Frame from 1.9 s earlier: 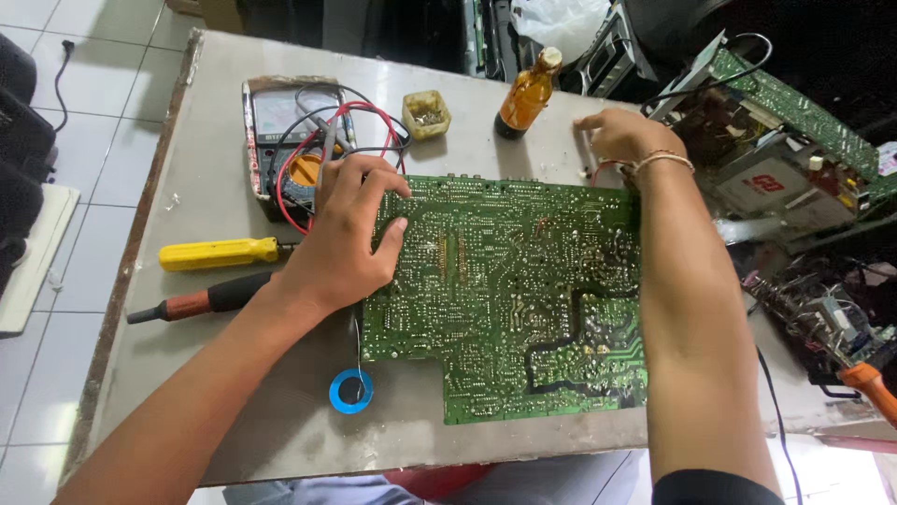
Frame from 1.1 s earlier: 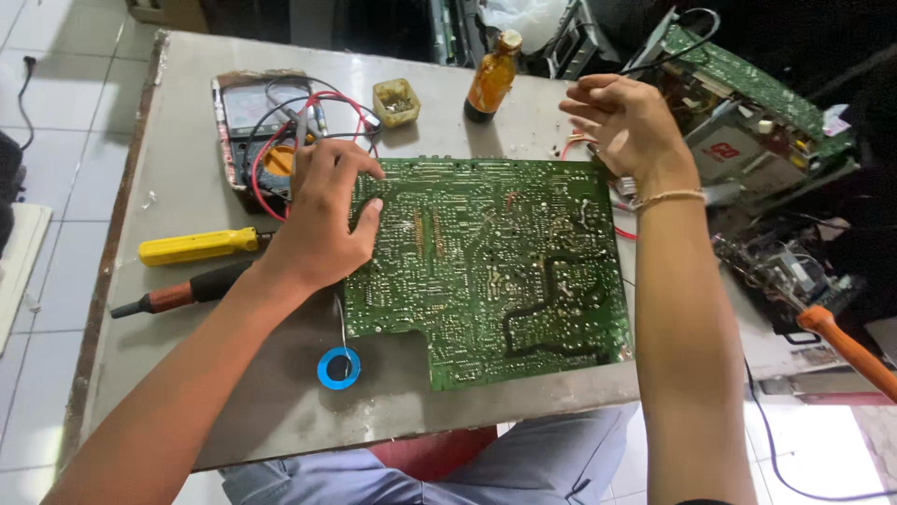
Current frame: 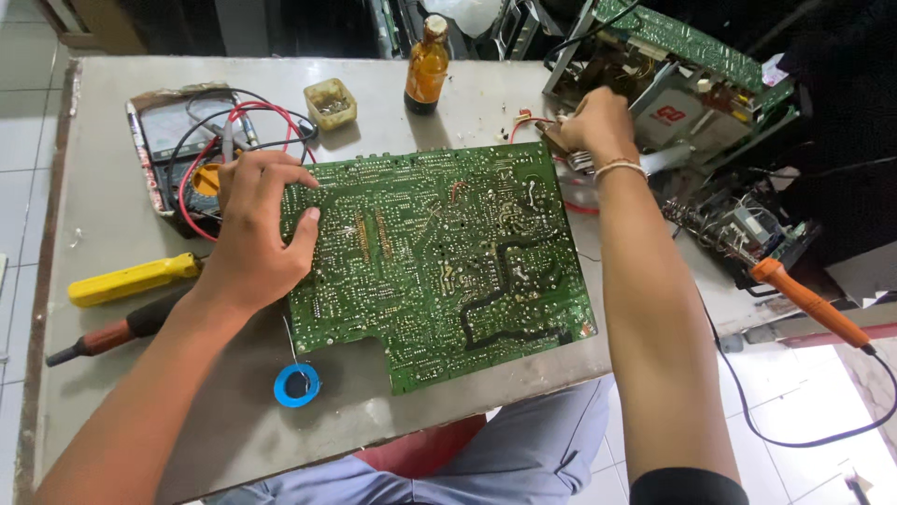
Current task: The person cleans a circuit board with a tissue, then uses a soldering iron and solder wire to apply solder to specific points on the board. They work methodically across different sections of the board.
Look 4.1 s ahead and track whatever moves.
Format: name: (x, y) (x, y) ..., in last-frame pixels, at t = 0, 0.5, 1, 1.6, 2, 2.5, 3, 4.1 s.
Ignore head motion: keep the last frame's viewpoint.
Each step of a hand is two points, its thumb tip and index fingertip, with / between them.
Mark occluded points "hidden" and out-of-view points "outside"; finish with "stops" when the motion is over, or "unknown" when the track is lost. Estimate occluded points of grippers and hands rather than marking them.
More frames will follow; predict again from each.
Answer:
crumpled white tissue: (567, 91) (562, 67) (410, 191) (426, 227) (424, 218) (414, 242) (400, 247) (448, 266)
left hand: (311, 212)/(310, 188) (307, 205)/(306, 181) (420, 206)/(411, 162) (411, 247)/(398, 220) (407, 237)/(395, 213) (399, 229)/(416, 235) (401, 229)/(393, 243) (414, 249)/(420, 263)
right hand: (562, 136)/(571, 134) (575, 80)/(569, 70) (440, 204)/(426, 191) (437, 250)/(432, 246) (453, 252)/(443, 240) (434, 301)/(423, 254) (410, 324)/(409, 256) (434, 360)/(439, 266)

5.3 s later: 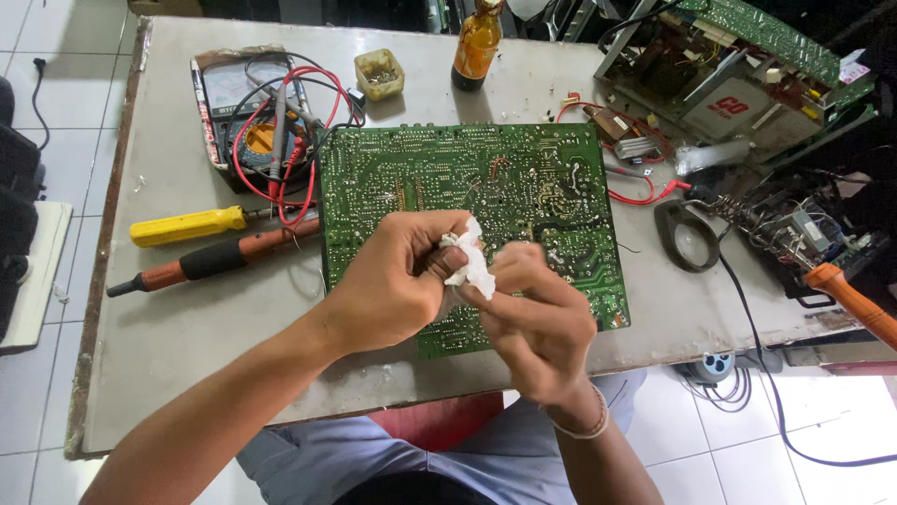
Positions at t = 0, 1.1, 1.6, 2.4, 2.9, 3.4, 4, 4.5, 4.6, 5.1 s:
large green circuit board: (488, 229) (488, 229) (488, 229) (488, 229) (488, 229) (488, 229) (482, 237) (475, 235) (482, 242) (492, 206)
crumpled white tissue: (469, 261) (477, 290) (482, 266) (466, 225) (470, 30) (580, 87) stops
orange-handled soldering iron: (828, 281) (828, 281) (828, 281) (828, 281) (828, 281) (828, 281) (853, 287) outside outside (696, 244)
left hand: (467, 243)/(457, 286) (472, 273)/(484, 273) (494, 264)/(493, 306) (487, 218)/(511, 242) (451, 51)/outside (465, 129)/(471, 58) (322, 313)/(396, 147) (324, 305)/(380, 153) (336, 319)/(379, 161) (442, 352)/(370, 200)
right hand: (487, 310)/(463, 306) (483, 371)/(486, 288) (480, 352)/(479, 304) (550, 336)/(558, 338) (553, 371)/(547, 350) (702, 342)/(727, 311) (872, 293)/(878, 300) outside outside (740, 250)/(729, 253)

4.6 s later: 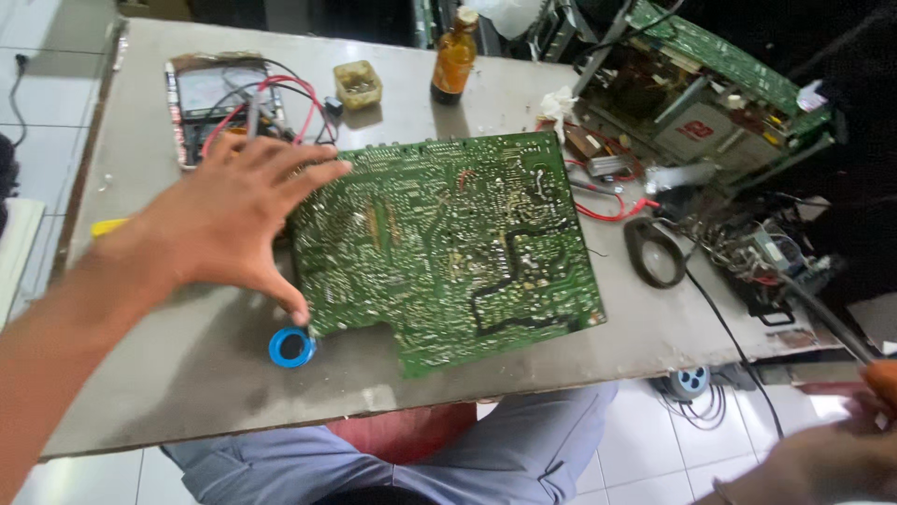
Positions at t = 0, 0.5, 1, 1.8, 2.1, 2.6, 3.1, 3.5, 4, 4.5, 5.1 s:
large green circuit board: (447, 250) (458, 215) (463, 198) (432, 187) stops
orange-handled soldering iron: (877, 373) (630, 256) (548, 196) (521, 153) (519, 152) (507, 153) (503, 154) (508, 140) (496, 143) (498, 142) (469, 146)
blue solder spool: (292, 346) (292, 346) (292, 346) (292, 346) (292, 346) (292, 346) (356, 310) (317, 260) (309, 314) stops
thin silver solder wire: hidden hidden hidden (419, 344) (419, 344) (346, 337) (227, 255) (351, 134) (391, 200) (367, 220) (368, 199)
left hand: (299, 324)/(347, 167) (405, 359)/(336, 205) (428, 345)/(376, 256) (389, 369)/(389, 370) (412, 405)/(449, 384) (330, 335)/(335, 339) (138, 185)/(160, 190) (321, 98)/(323, 102) (379, 195)/(375, 198) (350, 214)/(350, 216) (353, 195)/(355, 199)
right hand: (896, 402)/(877, 373) (694, 264)/(684, 267) (603, 203)/(597, 203) (576, 173)/(567, 170) (573, 175)/(565, 170) (571, 177)/(562, 174) (573, 174)/(564, 172) (579, 175)/(568, 171) (574, 183)/(565, 184) (572, 185)/(561, 184) (556, 198)/(553, 200)

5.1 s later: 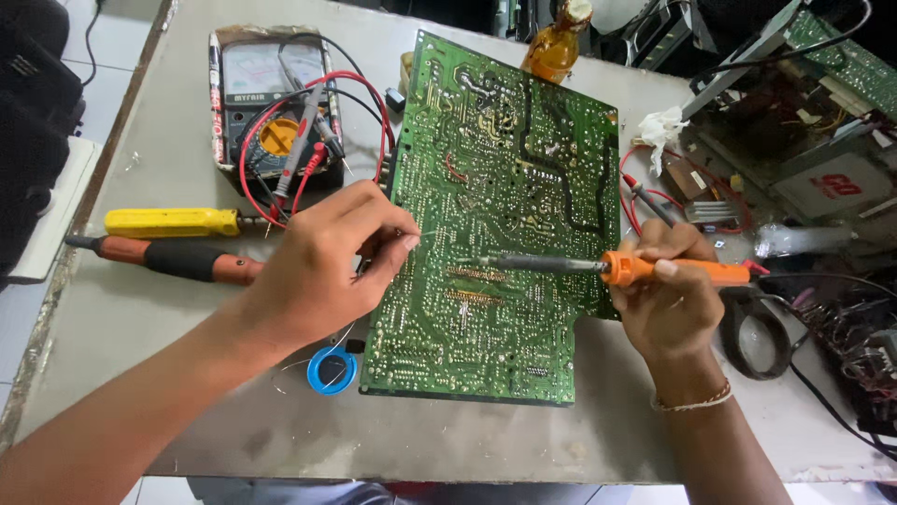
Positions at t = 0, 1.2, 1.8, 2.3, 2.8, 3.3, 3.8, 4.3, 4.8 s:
orange-handled soldering iron: (618, 268) (608, 287) stops
thin silver solder wire: (423, 234) (425, 241) (427, 260) (429, 262) (430, 263) (431, 258) (420, 245) (421, 235) (425, 229)
left hand: (407, 233)/(409, 240) (407, 236)/(408, 245) (411, 251)/(405, 264) (414, 255)/(401, 272) (416, 257)/(405, 274) (416, 261)/(422, 260) (419, 253)/(412, 244) (414, 234)/(413, 234) (413, 223)/(416, 224)
right hand: (662, 268)/(658, 269) (650, 296)/(641, 283) (648, 296)/(639, 285) (648, 296)/(638, 284) (650, 299)/(642, 287) stops

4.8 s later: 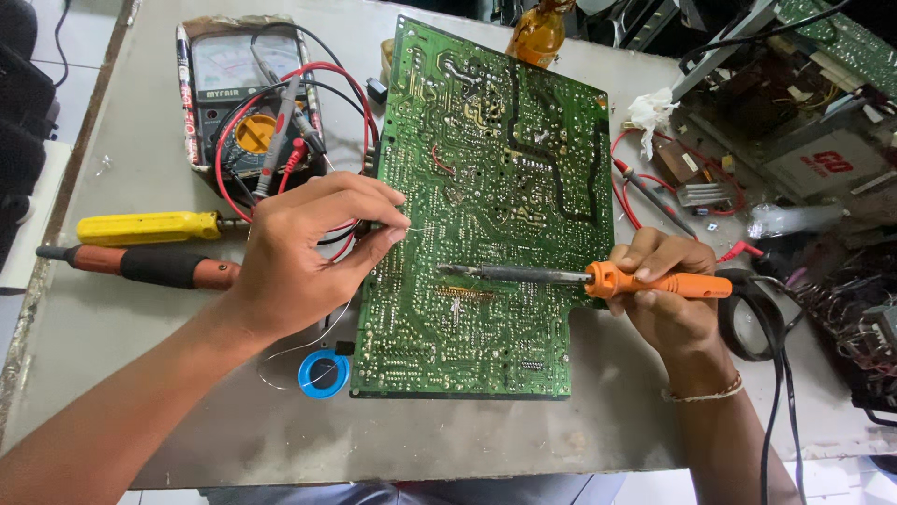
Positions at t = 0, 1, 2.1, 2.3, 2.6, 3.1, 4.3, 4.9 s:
thin silver solder wire: (412, 229) (417, 240) (391, 217) (399, 239) (376, 253) (399, 253) (364, 239) (403, 264)
left hand: (399, 223)/(401, 225) (403, 235)/(406, 243) (387, 213)/(374, 215) (397, 240)/(381, 231) (352, 293)/(352, 274) (371, 264)/(386, 257) (343, 214)/(330, 228) (393, 265)/(382, 261)

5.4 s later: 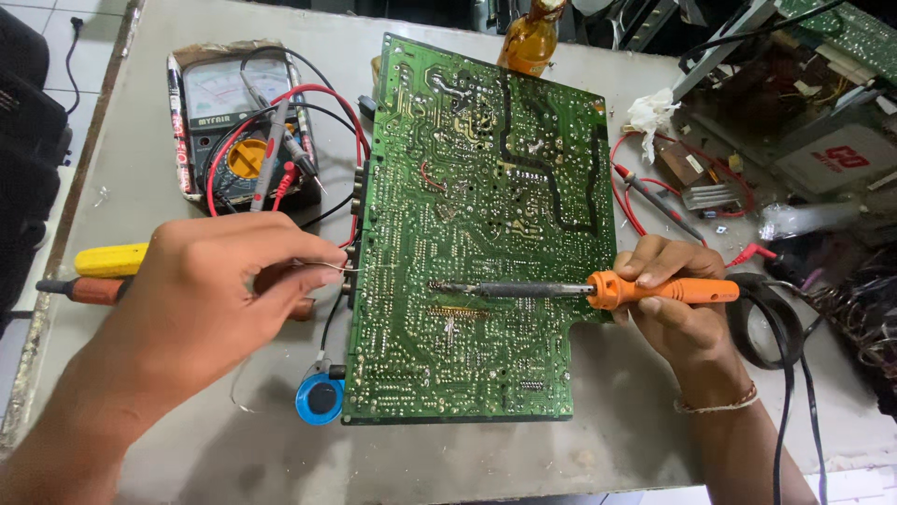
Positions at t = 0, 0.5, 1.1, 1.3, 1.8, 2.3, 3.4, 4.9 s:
thin silver solder wire: (348, 269) (360, 267) (385, 292) (387, 292) (389, 293) (392, 291) (408, 289) (429, 295)
left hand: (326, 273)/(333, 269) (333, 310)/(341, 276) (368, 289)/(363, 296) (371, 290)/(365, 292) (372, 288)/(369, 289) (374, 289)/(374, 290) (391, 287)/(391, 289) (414, 294)/(413, 296)

